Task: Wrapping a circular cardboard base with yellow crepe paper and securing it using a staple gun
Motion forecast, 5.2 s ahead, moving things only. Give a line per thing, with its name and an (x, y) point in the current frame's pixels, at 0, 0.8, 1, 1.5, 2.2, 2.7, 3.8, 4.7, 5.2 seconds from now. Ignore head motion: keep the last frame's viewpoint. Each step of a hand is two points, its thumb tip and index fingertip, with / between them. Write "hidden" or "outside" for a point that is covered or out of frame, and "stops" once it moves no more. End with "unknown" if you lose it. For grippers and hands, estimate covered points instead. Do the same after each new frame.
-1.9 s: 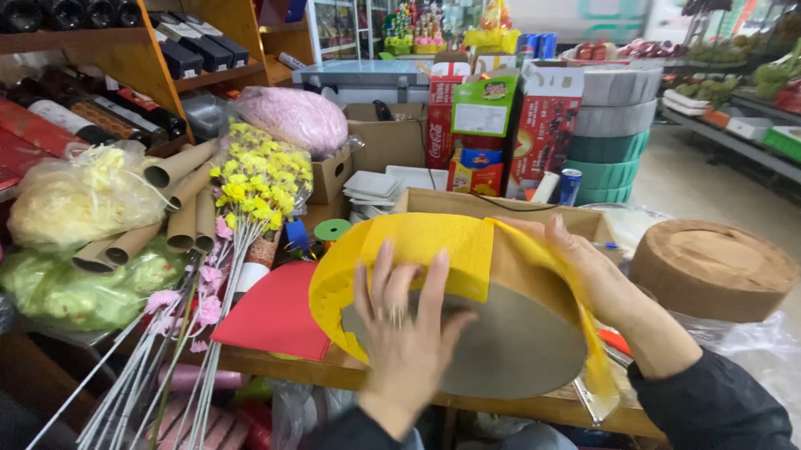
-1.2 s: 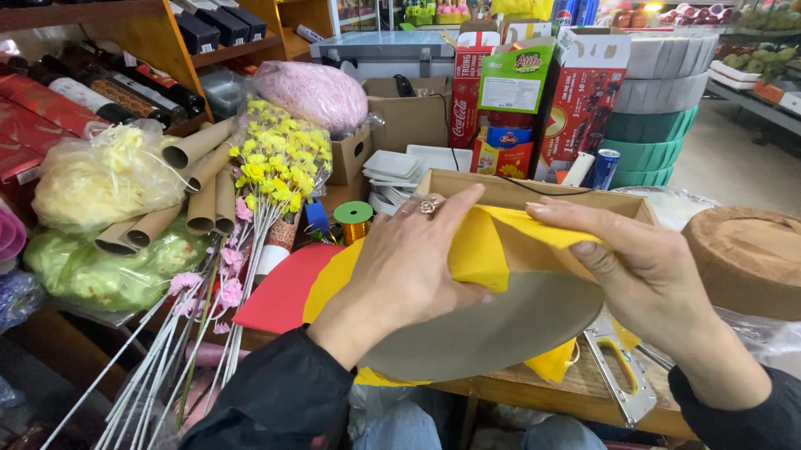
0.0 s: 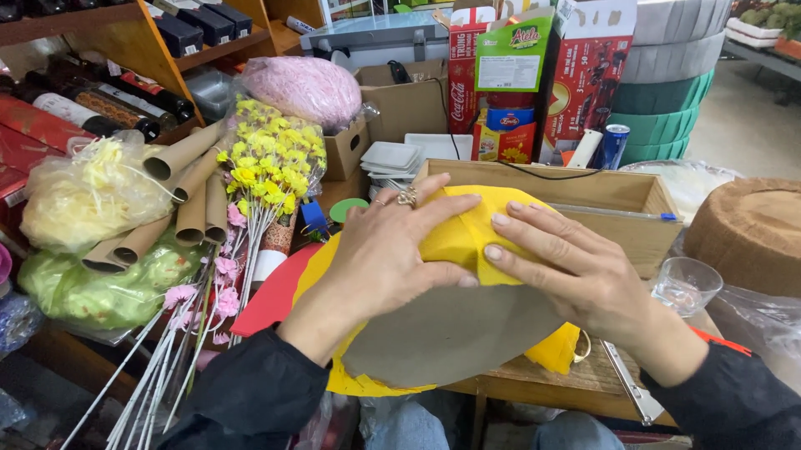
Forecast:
round cardboard base: (444, 310) (445, 287) (460, 297) (450, 292) (443, 298) (430, 305) (448, 305) (446, 327) (438, 330)
metal staple gun: (632, 381) (632, 381) (632, 381) (630, 360) (668, 308) (502, 280) (536, 373) (516, 323) (491, 333)
yellow crepe paper sheet: (501, 225) (506, 206) (500, 213) (512, 210) (507, 210) (503, 209) (497, 217) (505, 243) (495, 248)
left hand: (474, 282)/(474, 201) (458, 236)/(454, 186) (449, 243)/(440, 184) (455, 239)/(452, 184) (458, 245)/(455, 186) (440, 253)/(451, 189) (458, 220)/(418, 225) (452, 287)/(459, 227) (443, 302)/(444, 227)
right hand: (527, 268)/(491, 252) (522, 287)/(524, 244) (628, 335)/(635, 317) (631, 367)/(660, 333) (657, 323)/(659, 280) (515, 317)/(514, 279) (526, 390)/(527, 350) (514, 361)/(519, 324) (468, 353)/(492, 353)

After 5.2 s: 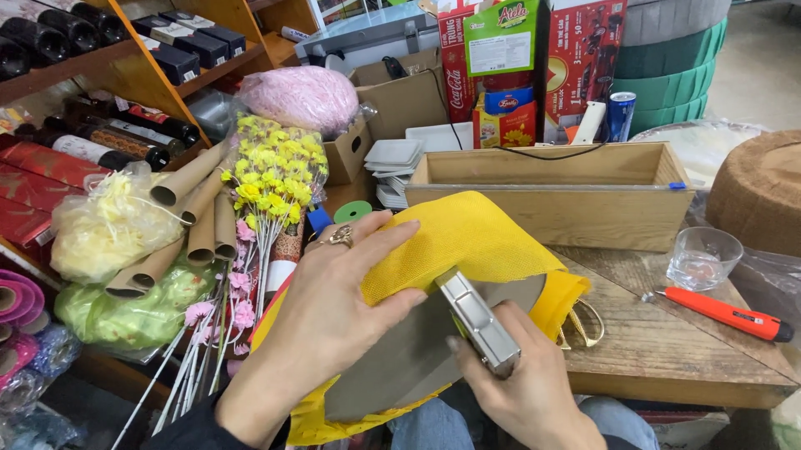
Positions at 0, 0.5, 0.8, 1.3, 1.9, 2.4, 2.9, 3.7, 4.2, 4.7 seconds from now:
round cardboard base: (413, 325) (411, 320) (412, 341) (446, 377) (414, 433) (446, 423) outside (497, 430) (483, 421) (465, 432)
metal staple gun: (478, 323) (464, 332) (543, 396) (658, 385) outside outside (507, 440) hidden hidden (564, 421)
yellow crepe paper sheet: (463, 240) (439, 237) (444, 263) (452, 360) outside outside outside (407, 337) (409, 344) (399, 355)
left hand: (417, 298)/(411, 225) (396, 291)/(389, 216) (437, 306)/(407, 227) (429, 447)/(406, 284) (265, 375)/(367, 401) (355, 396)/(345, 311) outside (387, 355)/(384, 354) (374, 385)/(378, 377) (342, 389)/(386, 399)
right hand: (455, 343)/(478, 342) (449, 359)/(461, 340) (511, 415)/(520, 389) (617, 400)/(645, 361) outside/(573, 397) outside outside/(486, 424) unknown

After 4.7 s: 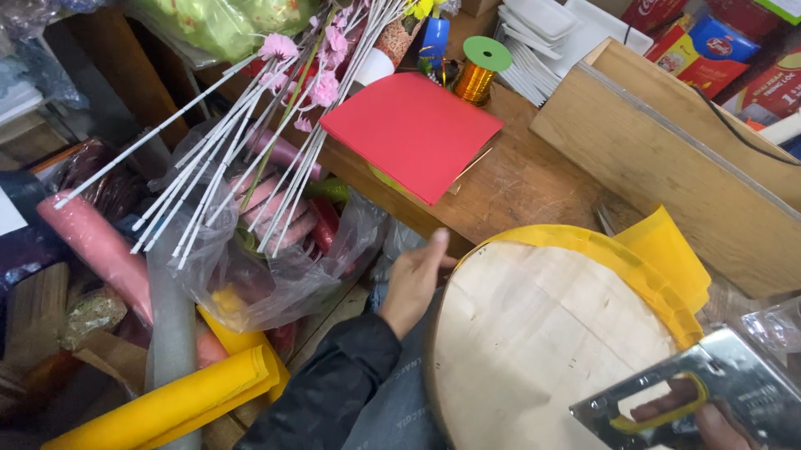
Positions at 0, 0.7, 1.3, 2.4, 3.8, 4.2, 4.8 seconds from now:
round cardboard base: (551, 344) (553, 350) (547, 342) (548, 350) (556, 359) (563, 360) (568, 362)
metal staple gun: (682, 397) (649, 337) (640, 324) (545, 282) (497, 288) (548, 290) (528, 276)
yellow crepe paper sheet: (513, 236) (519, 249) (508, 242) (480, 254) (499, 242) (478, 255) (483, 252)
left hand: (440, 232)/(458, 264) (474, 267)/(480, 273) (453, 273)/(459, 272) (455, 274)/(456, 267) (455, 281)/(459, 266) (454, 279)/(453, 267) (455, 283)/(457, 273)
right hand: (770, 356)/(784, 291) (639, 347)/(629, 322) (620, 328)/(693, 363) (510, 266)/(541, 277) (484, 303)/(514, 308) (502, 264)/(529, 272) (499, 275)/(529, 292)

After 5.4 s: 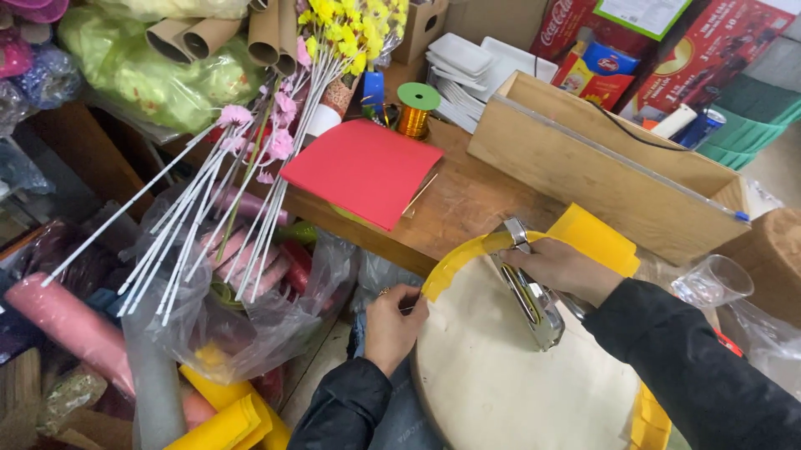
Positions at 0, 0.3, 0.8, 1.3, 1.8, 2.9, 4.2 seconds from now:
round cardboard base: (532, 356) (529, 350) (520, 365) (543, 362) (616, 290) (521, 313) (494, 300)
metal staple gun: (532, 285) (516, 282) (532, 283) (753, 426) (760, 439) outside outside
yellow crepe paper sheet: (457, 259) (447, 263) (455, 258) (476, 248) (632, 313) (634, 350) (615, 349)
left hand: (424, 299)/(422, 291) (420, 298)/(420, 290) (429, 301)/(408, 279) (448, 303)/(452, 279) (574, 384)/(592, 286) (601, 430)/(584, 431) (547, 427)/(562, 411)
right hand: (491, 254)/(514, 268) (469, 259)/(505, 273) (506, 254)/(523, 267) (800, 407)/(761, 393) outside/(759, 427) outside/(698, 443) outside

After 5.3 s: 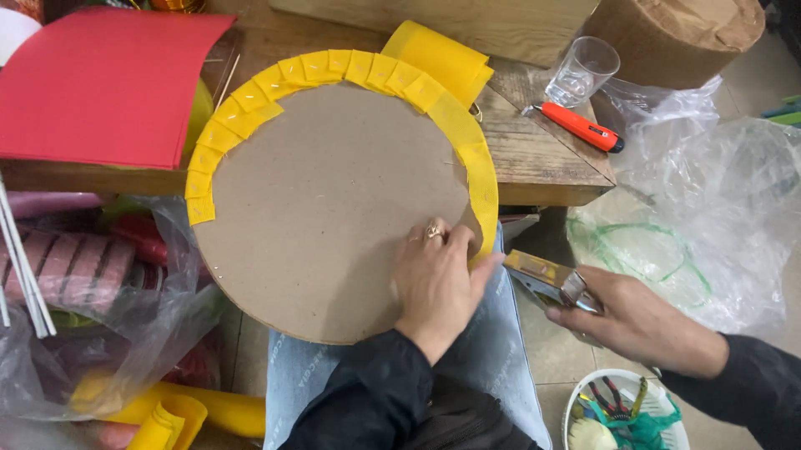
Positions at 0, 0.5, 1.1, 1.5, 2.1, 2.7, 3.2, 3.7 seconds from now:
round cardboard base: (340, 198) (339, 197) (331, 195) (328, 189) (326, 182) (337, 198) (329, 190) (323, 200)
metal staple gun: (551, 281) (543, 255) (514, 231) (508, 221) (507, 227) (528, 285) (493, 274) (499, 273)
yellow crepe paper sheet: (479, 175) (476, 172) (466, 169) (457, 168) (466, 169) (478, 187) (469, 169) (462, 179)
left hand: (502, 256)/(464, 252) (483, 252)/(463, 258) (462, 257)/(452, 254) (463, 260)/(453, 250) (454, 256)/(452, 251) (471, 255)/(456, 255) (466, 254)/(454, 255) (439, 268)/(437, 264)
right hand: (549, 312)/(567, 309) (548, 289)/(569, 278) (521, 263)/(541, 254) (520, 249)/(554, 243) (514, 257)/(544, 251) (528, 305)/(545, 313) (500, 301)/(529, 309) (500, 305)/(537, 298)

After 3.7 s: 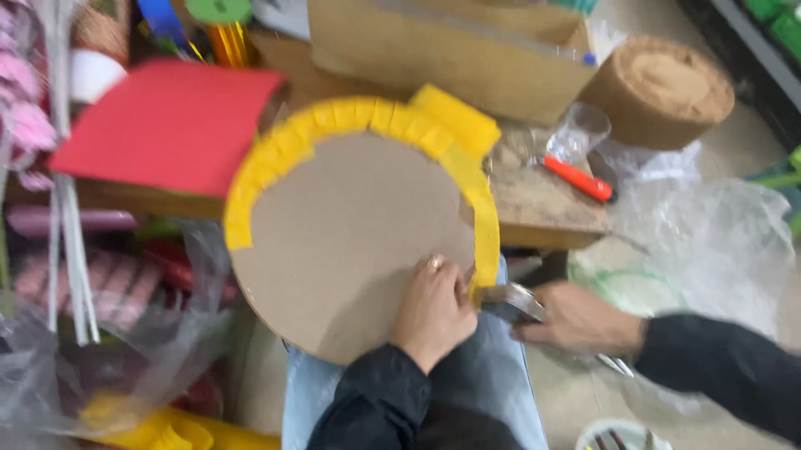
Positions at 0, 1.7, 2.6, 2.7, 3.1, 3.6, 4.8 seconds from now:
round cardboard base: (360, 231) (427, 171) (350, 36) stops
metal staple gun: (513, 302) hidden (612, 190) stops
yellow crepe paper sheet: (482, 219) (446, 89) outside stops
yellow crepe paper sheet: (457, 119) hidden (447, 146) (446, 148) (495, 126) (536, 105) (487, 180)
left hand: (458, 297)/(456, 293) (346, 288)/(375, 270) (306, 186)/(299, 188) (312, 188)/(300, 190) (330, 251)/(322, 242) (452, 251)/(435, 233) (464, 216)/(482, 132)
right hand: (513, 334)/(546, 329) (639, 17)/outside (481, 151)/(496, 149) (478, 143)/(497, 148) (538, 127)/(549, 88) (580, 121)/(569, 91) (474, 171)/(461, 125)

